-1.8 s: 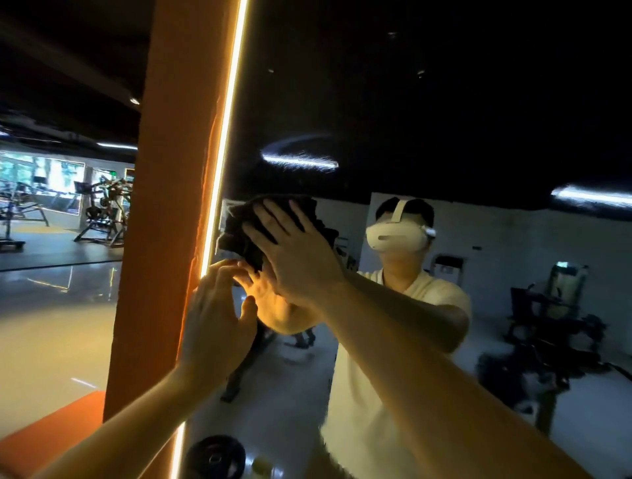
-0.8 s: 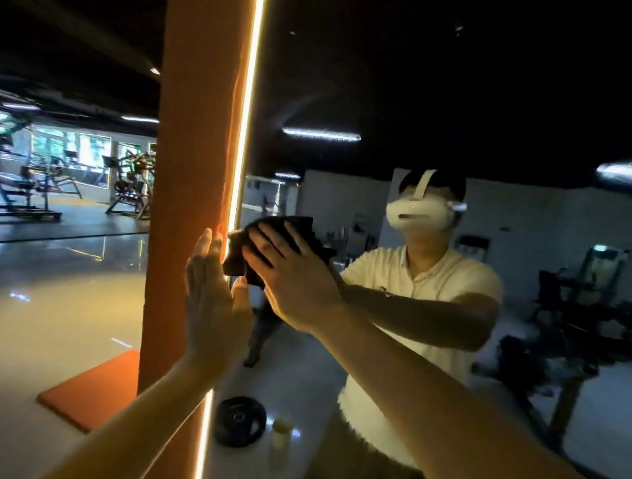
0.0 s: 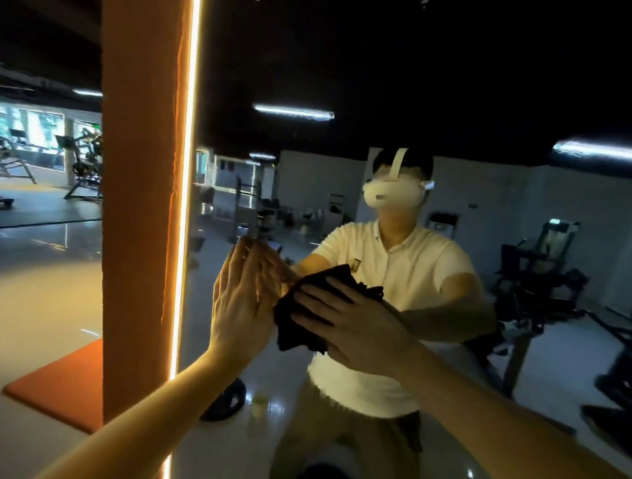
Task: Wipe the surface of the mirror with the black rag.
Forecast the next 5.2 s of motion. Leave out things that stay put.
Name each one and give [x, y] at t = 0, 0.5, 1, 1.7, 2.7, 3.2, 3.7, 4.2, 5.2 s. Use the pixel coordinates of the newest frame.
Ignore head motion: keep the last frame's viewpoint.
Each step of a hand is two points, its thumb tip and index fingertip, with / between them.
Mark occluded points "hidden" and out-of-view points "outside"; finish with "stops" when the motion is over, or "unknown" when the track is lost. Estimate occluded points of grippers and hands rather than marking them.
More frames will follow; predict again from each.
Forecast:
black rag: [318, 306] [295, 291] [427, 262] [389, 268] [278, 294] [398, 347] [252, 357] [298, 390] [388, 468]
left hand: [266, 279]/[253, 241] [246, 280]/[250, 247] [385, 288]/[394, 263] [391, 284]/[389, 251] [301, 302]/[282, 262] [416, 375]/[429, 335] [281, 364]/[253, 332] [328, 414]/[322, 376] outside/[400, 449]
right hand: [322, 332]/[299, 302] [286, 317]/[265, 289] [394, 278]/[417, 237] [399, 283]/[394, 239] [425, 314]/[445, 275] [463, 395]/[479, 353] [396, 422]/[411, 377] [392, 433]/[407, 397] outside/[426, 471]

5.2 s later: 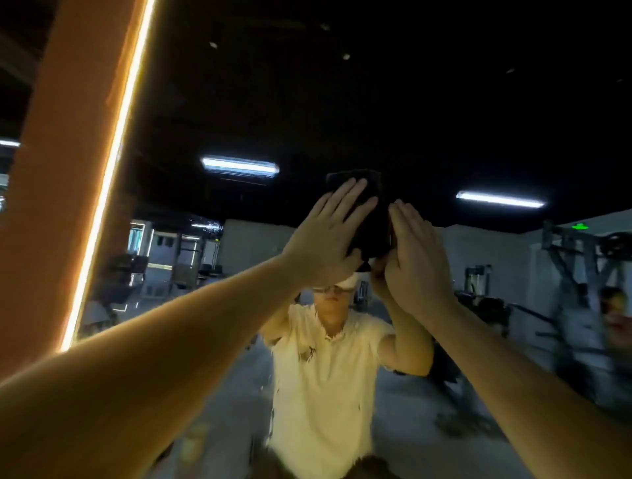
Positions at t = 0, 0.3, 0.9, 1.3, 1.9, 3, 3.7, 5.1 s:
black rag: [360, 217] [252, 213] [228, 225] [298, 256] [165, 280] [104, 357] [292, 379] [155, 475]
left hand: [360, 248]/[369, 199] [245, 214]/[263, 194] [246, 233]/[229, 192] [304, 270]/[306, 227] [190, 283]/[168, 243] [116, 357]/[89, 321] [307, 399]/[303, 353] outside/[153, 441]
right hand: [393, 245]/[397, 201] [335, 250]/[337, 209] [323, 251]/[322, 217] [350, 267]/[361, 233] [330, 287]/[353, 246] [323, 363]/[331, 313] [324, 412]/[330, 358] outside/[321, 435]

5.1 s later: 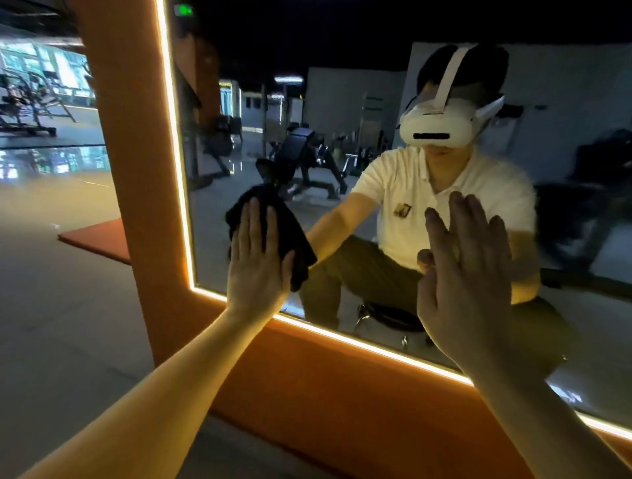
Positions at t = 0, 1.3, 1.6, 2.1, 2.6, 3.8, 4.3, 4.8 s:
black rag: [271, 235] [312, 286] [396, 309] [548, 348] [466, 301] outside [557, 2] outside
left hand: [289, 247]/[264, 210] [321, 315]/[331, 275] [402, 343]/[422, 303] [524, 383]/[588, 347] [479, 336]/[501, 287] outside [621, 38]/outside [572, 35]/outside
right hand: [432, 264]/[440, 210] [459, 274]/[463, 221] [567, 274]/[583, 214] outside outside outside outside outside

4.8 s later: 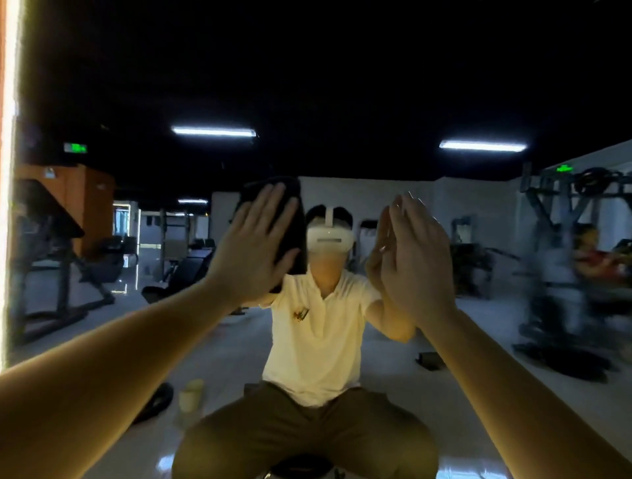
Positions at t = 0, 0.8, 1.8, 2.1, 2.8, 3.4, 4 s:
black rag: [276, 225] [319, 185] [250, 124] [348, 117] [281, 200] [401, 302] [420, 314]
left hand: [296, 248]/[289, 199] [338, 202]/[334, 152] [281, 129]/[257, 91] [384, 117]/[360, 75] [308, 208]/[281, 168] [416, 329]/[419, 281] [444, 339]/[436, 291]
right hand: [395, 244]/[398, 208] [403, 202]/[407, 168] [420, 193]/[430, 157] [458, 200]/[464, 164] [449, 224]/[458, 182] [472, 274]/[468, 238] [469, 288]/[463, 249]

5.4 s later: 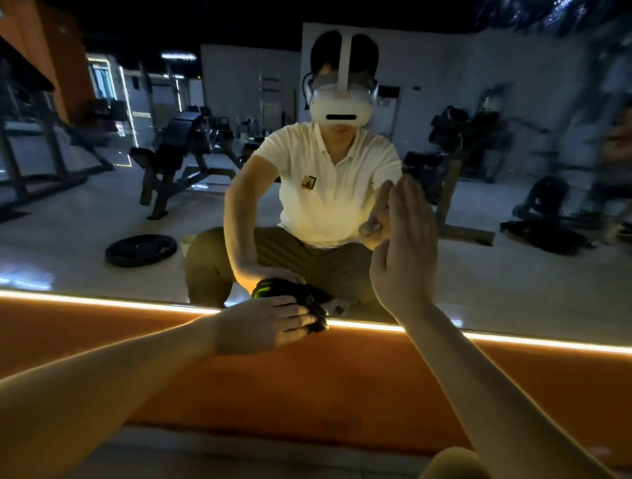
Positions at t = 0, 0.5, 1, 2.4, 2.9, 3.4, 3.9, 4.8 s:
black rag: hidden [193, 348] outside hidden hidden hidden hidden hidden

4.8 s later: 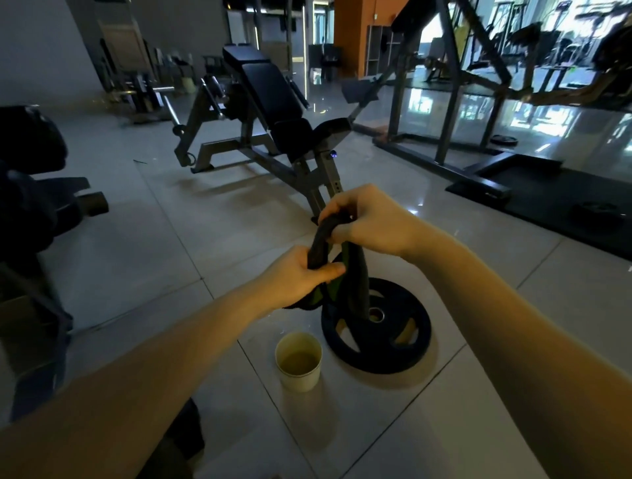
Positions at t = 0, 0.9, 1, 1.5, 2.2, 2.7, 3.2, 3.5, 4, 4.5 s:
black rag: [336, 265] [332, 236] [325, 237] [346, 225] [332, 245] [308, 215] [319, 242] [310, 261] [298, 255] [294, 263]
left hand: [342, 266]/[330, 280] [322, 225]/[340, 219] [319, 221]/[334, 217] [334, 213]/[347, 211] [332, 257]/[326, 224] [311, 230]/[306, 222] [329, 266]/[313, 260] [319, 265]/[305, 266] [299, 269]/[297, 276] [297, 281]/[292, 278]
right hand: [331, 235]/[319, 228] [352, 252]/[349, 237] [336, 267]/[330, 247] [329, 251]/[335, 232] [332, 243]/[330, 248] [308, 189]/[297, 202] [316, 198]/[329, 218] [320, 218]/[314, 230] [305, 219]/[301, 228] [287, 228]/[298, 240]

